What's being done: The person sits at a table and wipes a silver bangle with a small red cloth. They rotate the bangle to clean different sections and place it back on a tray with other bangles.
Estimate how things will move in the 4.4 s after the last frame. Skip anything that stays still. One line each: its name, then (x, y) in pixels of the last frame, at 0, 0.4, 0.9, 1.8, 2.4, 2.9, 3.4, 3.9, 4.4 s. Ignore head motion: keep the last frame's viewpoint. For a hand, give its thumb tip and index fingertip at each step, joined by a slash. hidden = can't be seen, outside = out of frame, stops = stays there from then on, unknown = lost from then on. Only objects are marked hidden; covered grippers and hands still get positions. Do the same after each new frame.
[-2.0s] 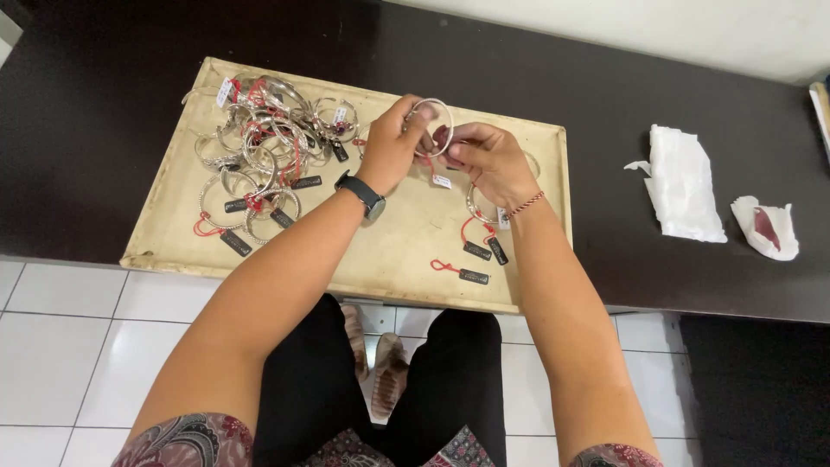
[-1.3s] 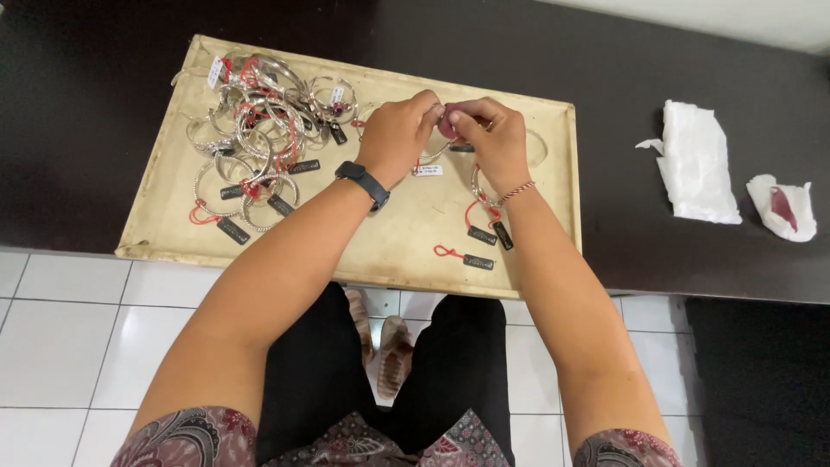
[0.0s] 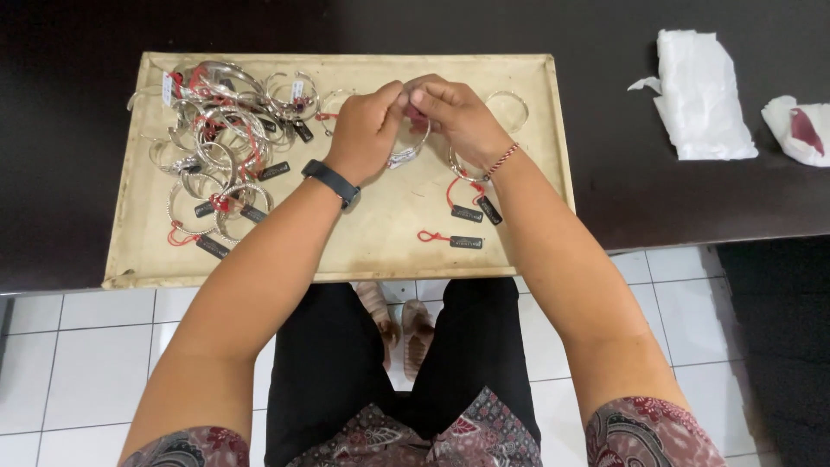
silver bangle with white tag: (405, 122) (405, 120) (405, 101) (400, 108) (396, 112) (391, 109) (398, 116) (395, 112) (392, 109)
small dark red cloth: (416, 113) (416, 112) (424, 95) (413, 111) stops
left hand: (403, 97)/(397, 116) (403, 94)/(399, 116) (379, 69)/(392, 88) (384, 76)/(377, 107) (393, 85)/(379, 112) (378, 78)/(371, 105) (395, 88)/(390, 116) (384, 83)/(385, 110) (376, 81)/(372, 107)
right hand: (412, 93)/(403, 107) (413, 93)/(400, 101) (426, 78)/(406, 81) (411, 93)/(418, 114) (408, 95)/(410, 117) stops

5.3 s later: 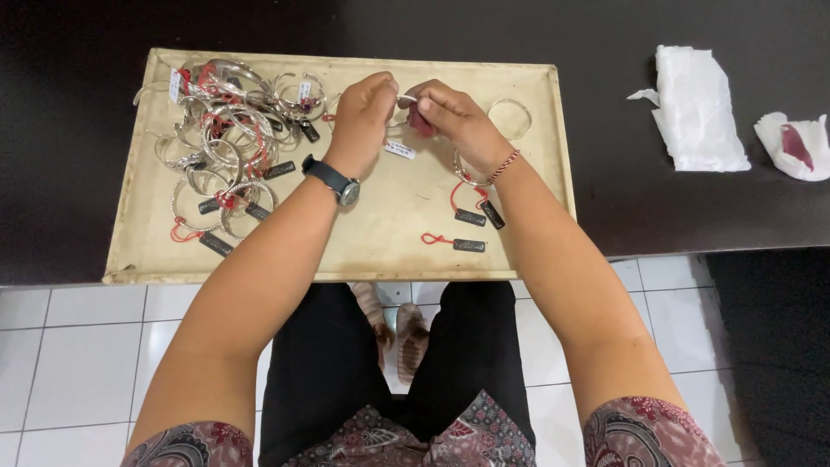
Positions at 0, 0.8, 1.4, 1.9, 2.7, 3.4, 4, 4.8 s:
silver bangle with white tag: (402, 112) (401, 103) (402, 107) (399, 107) (406, 109) (389, 93) (405, 107) (404, 107)
left hand: (393, 83)/(379, 111) (386, 72)/(381, 100) (411, 86)/(401, 115) (392, 69)/(373, 102) (412, 85)/(391, 110) (369, 54)/(359, 98) (404, 76)/(398, 108) (402, 83)/(384, 113)
right hand: (420, 101)/(410, 112) (425, 91)/(408, 102) (411, 103)/(415, 126) (417, 95)/(410, 108) (411, 99)/(424, 98) (412, 96)/(407, 116) (417, 92)/(420, 121) (408, 100)/(413, 128)

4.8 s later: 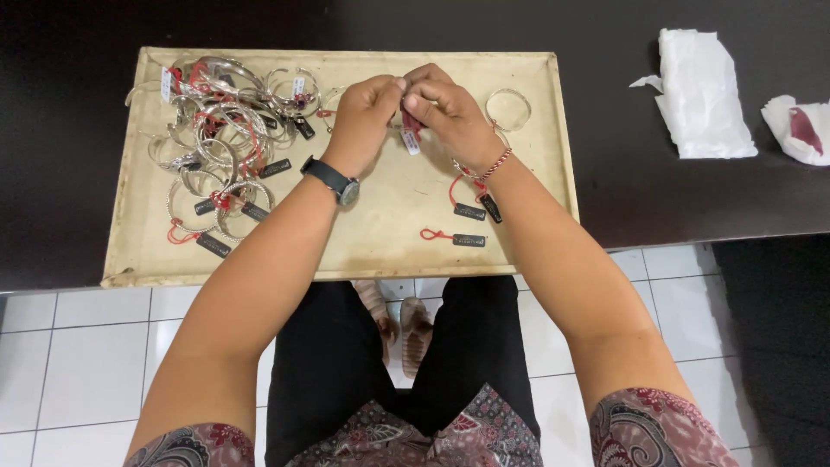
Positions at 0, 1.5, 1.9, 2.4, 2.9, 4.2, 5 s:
silver bangle with white tag: (402, 105) (407, 89) (412, 112) (411, 124) (409, 124) (400, 106) (402, 109)
small dark red cloth: (411, 115) (430, 83) (425, 100) (419, 116) (421, 120) (424, 109) (422, 111)
left hand: (400, 80)/(382, 111) (383, 63)/(388, 96) (402, 73)/(394, 107) (408, 88)/(407, 118) (410, 85)/(406, 125) (366, 52)/(383, 102) (386, 67)/(379, 111)
right hand: (406, 98)/(412, 126) (433, 70)/(432, 90) (420, 80)/(425, 100) (410, 101)/(416, 117) (413, 103)/(424, 121) (423, 89)/(432, 113) (420, 93)/(423, 113)

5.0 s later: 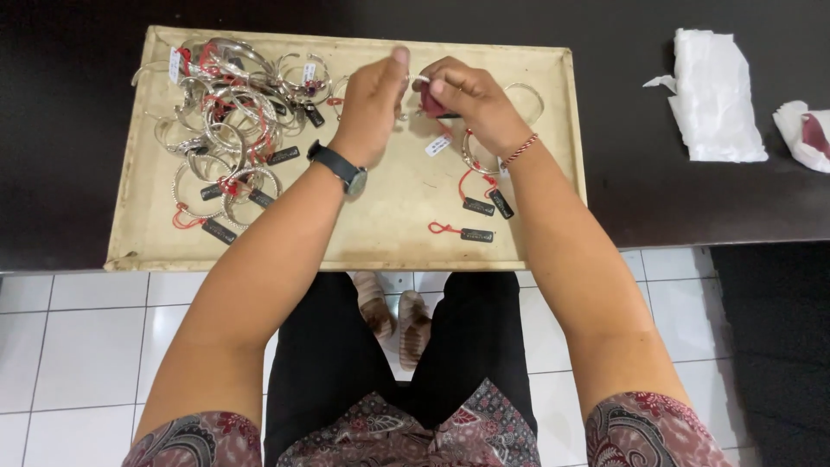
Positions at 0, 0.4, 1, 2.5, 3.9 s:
left hand: (398, 54)/(389, 100) (415, 65)/(400, 113) (374, 37)/(384, 91) (406, 63)/(404, 90) (406, 65)/(411, 91)
right hand: (431, 83)/(433, 103) (425, 94)/(422, 106) (430, 83)/(430, 104) (427, 78)/(433, 104) (437, 76)/(426, 87)

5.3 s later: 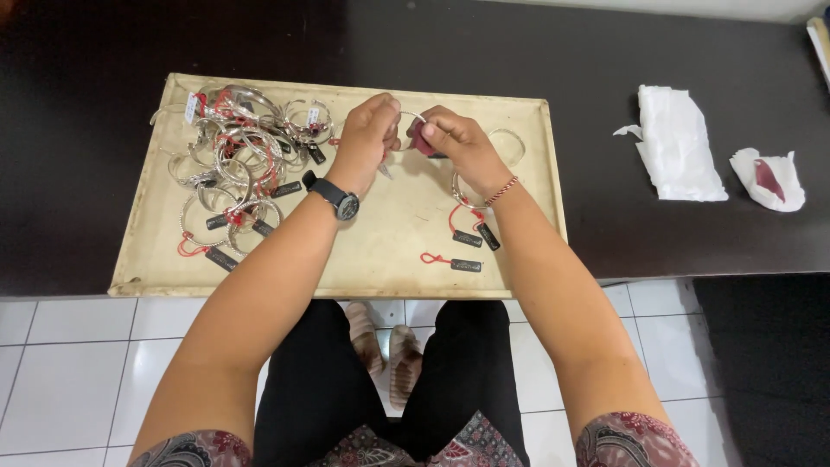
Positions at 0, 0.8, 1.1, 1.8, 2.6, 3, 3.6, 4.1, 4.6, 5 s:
silver bangle with white tag: (406, 131) (411, 124) (412, 116) (410, 122) (407, 132) (411, 136) (415, 135) (413, 137) (417, 134) (414, 145)
small dark red cloth: (423, 139) (428, 116) (436, 119) (418, 107) (415, 108) (421, 129) (428, 145) (429, 141) (432, 130) (428, 136)
left hand: (398, 106)/(392, 126) (403, 97)/(404, 124) (427, 111)/(413, 115) (415, 109)/(413, 115) (407, 103)/(412, 128) (409, 103)/(418, 125) (423, 115)/(427, 139) (414, 111)/(416, 136) (405, 102)/(424, 126) (406, 112)/(414, 135)
right hand: (422, 127)/(429, 152) (425, 120)/(438, 101) (418, 131)/(426, 114) (413, 136)/(424, 124) (423, 130)/(431, 128) (424, 121)/(424, 114) (420, 127)/(428, 154) (423, 125)/(431, 149) (431, 116)/(432, 141) (417, 136)/(423, 124)

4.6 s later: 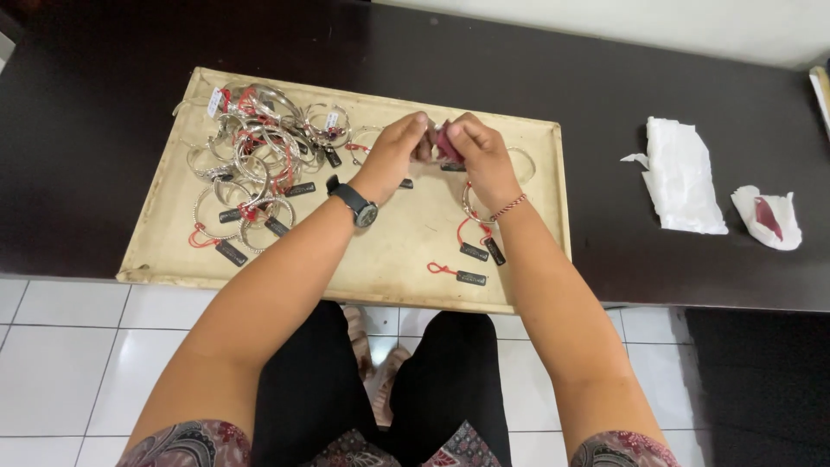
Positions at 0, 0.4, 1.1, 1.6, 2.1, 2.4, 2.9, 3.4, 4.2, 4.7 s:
silver bangle with white tag: (432, 145) (428, 156) (430, 159) (430, 156) (425, 156) (419, 155) (421, 146) (416, 130) (427, 144) (421, 157)
small dark red cloth: (447, 143) (442, 148) (446, 152) (441, 157) (449, 157) (444, 162) (447, 158) (436, 155) (444, 155) (442, 160)
left hand: (423, 113)/(439, 138) (422, 123)/(429, 146) (424, 129)/(428, 151) (423, 125)/(428, 149) (423, 120)/(422, 141) (417, 112)/(415, 136) (413, 104)/(415, 131) (393, 95)/(403, 122) (421, 111)/(420, 134) (428, 115)/(426, 147)
right hand: (448, 130)/(447, 154) (432, 147)/(438, 137) (433, 142)/(439, 156) (437, 134)/(439, 159) (443, 125)/(447, 154) (433, 135)/(439, 152) (440, 133)/(441, 144) (430, 134)/(439, 157) (446, 128)/(443, 146) (436, 134)/(442, 155)

